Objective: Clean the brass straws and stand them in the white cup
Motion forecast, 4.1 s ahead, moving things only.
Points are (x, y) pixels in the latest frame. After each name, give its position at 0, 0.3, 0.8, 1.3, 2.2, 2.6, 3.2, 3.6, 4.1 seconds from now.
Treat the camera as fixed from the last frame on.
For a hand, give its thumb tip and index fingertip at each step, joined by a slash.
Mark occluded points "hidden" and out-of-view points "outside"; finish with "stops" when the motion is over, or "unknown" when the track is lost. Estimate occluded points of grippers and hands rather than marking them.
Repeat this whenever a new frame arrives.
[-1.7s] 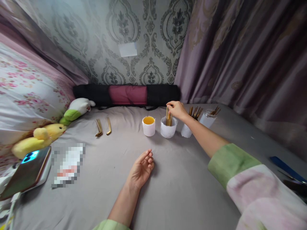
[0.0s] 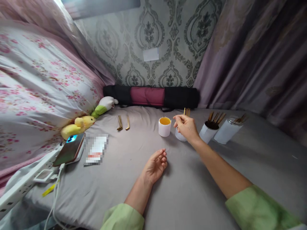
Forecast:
left hand: (163, 151)/(164, 150) (163, 151)/(164, 150) (154, 147)/(154, 146) (140, 135)/(139, 134) (129, 128)/(128, 127) stops
right hand: (176, 116)/(173, 119) (163, 131)/(161, 135) (160, 138)/(159, 143) (161, 141)/(159, 145) stops

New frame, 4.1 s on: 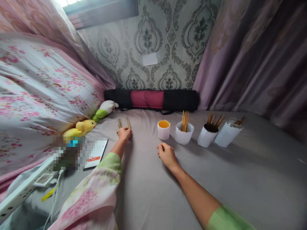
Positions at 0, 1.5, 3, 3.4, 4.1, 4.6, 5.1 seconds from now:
brass straw: hidden (149, 139) (165, 142) (165, 140) (168, 142) (171, 145) (167, 147)
right hand: (160, 145)/(157, 148) (161, 142)/(158, 146) (163, 142)/(163, 144) (164, 142)/(163, 145) (168, 138)/(167, 142) (181, 128)/(176, 131) (178, 128)/(176, 131)

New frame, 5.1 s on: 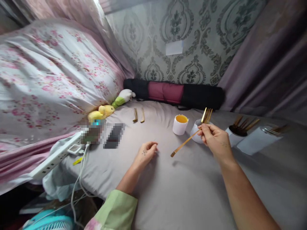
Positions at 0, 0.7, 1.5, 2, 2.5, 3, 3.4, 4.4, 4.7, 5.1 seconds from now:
brass straw: (186, 142) (187, 141) (241, 99) (225, 112) (216, 120) (215, 122) (212, 122) (207, 121) hidden hidden
left hand: (157, 145)/(159, 145) (119, 138)/(118, 136) (161, 155)/(162, 155) (165, 158)/(167, 155) (160, 157)/(163, 152) (160, 157)/(162, 151) (160, 156)/(162, 151) (160, 156)/(162, 152) (160, 156)/(163, 152) (160, 153)/(162, 151)
right hand: (203, 125)/(198, 128) (204, 123)/(200, 126) (276, 64)/(262, 75) (238, 90)/(233, 96) (224, 102)/(220, 108) (220, 107)/(216, 113) (218, 109)/(214, 114) (212, 114)/(208, 118) (217, 112)/(212, 114) (205, 116)/(201, 118)

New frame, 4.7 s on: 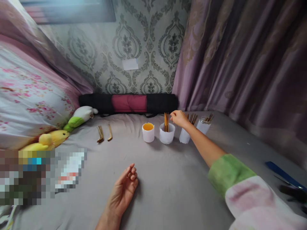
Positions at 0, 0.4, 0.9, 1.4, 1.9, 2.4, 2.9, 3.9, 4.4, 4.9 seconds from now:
left hand: (131, 171)/(133, 165) (131, 168)/(132, 165) (129, 160)/(130, 159) (113, 144)/(114, 143) (111, 138)/(111, 136) (110, 137)/(110, 136) (112, 138)/(112, 137) (110, 138)/(111, 137) (110, 137)/(112, 136) (115, 133)/(114, 132)
right hand: (172, 114)/(169, 116) (162, 120)/(161, 122) (146, 145)/(146, 150) (148, 147)/(146, 151) stops

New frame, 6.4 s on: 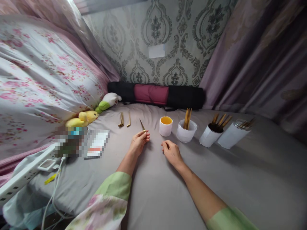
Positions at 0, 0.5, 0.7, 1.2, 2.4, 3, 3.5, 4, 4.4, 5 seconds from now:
brass straw: (143, 127) (148, 130) (149, 130) (155, 128) (164, 142) (167, 140) (169, 137) stops
left hand: (148, 133)/(148, 131) (154, 140)/(154, 137) (155, 142)/(156, 139) (156, 146)/(159, 141) (156, 151)/(161, 146) (156, 150)/(161, 146) (157, 148)/(160, 145) (161, 149)/(161, 146) (161, 148)/(163, 147) (162, 153)/(164, 148)
right hand: (164, 142)/(161, 146) (165, 141)/(162, 144) (165, 141)/(162, 143) (167, 139)/(163, 142) (170, 137)/(165, 139) stops

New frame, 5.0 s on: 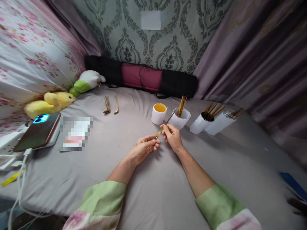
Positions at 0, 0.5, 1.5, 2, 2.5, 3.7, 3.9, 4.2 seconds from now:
brass straw: (165, 125) (164, 125) (166, 124) (170, 128) (173, 129) (203, 107) (201, 105) (193, 105)
left hand: (157, 141)/(158, 136) (158, 142)/(158, 137) (159, 144)/(160, 139) (160, 145)/(161, 141) (160, 145)/(161, 142) (153, 137)/(154, 136) stops
right hand: (165, 125)/(161, 128) (165, 126)/(161, 128) (175, 110)/(171, 113) (183, 111)/(180, 114) (189, 113)/(186, 117) (232, 90)/(225, 96) (224, 88)/(218, 93) (208, 88)/(203, 92)

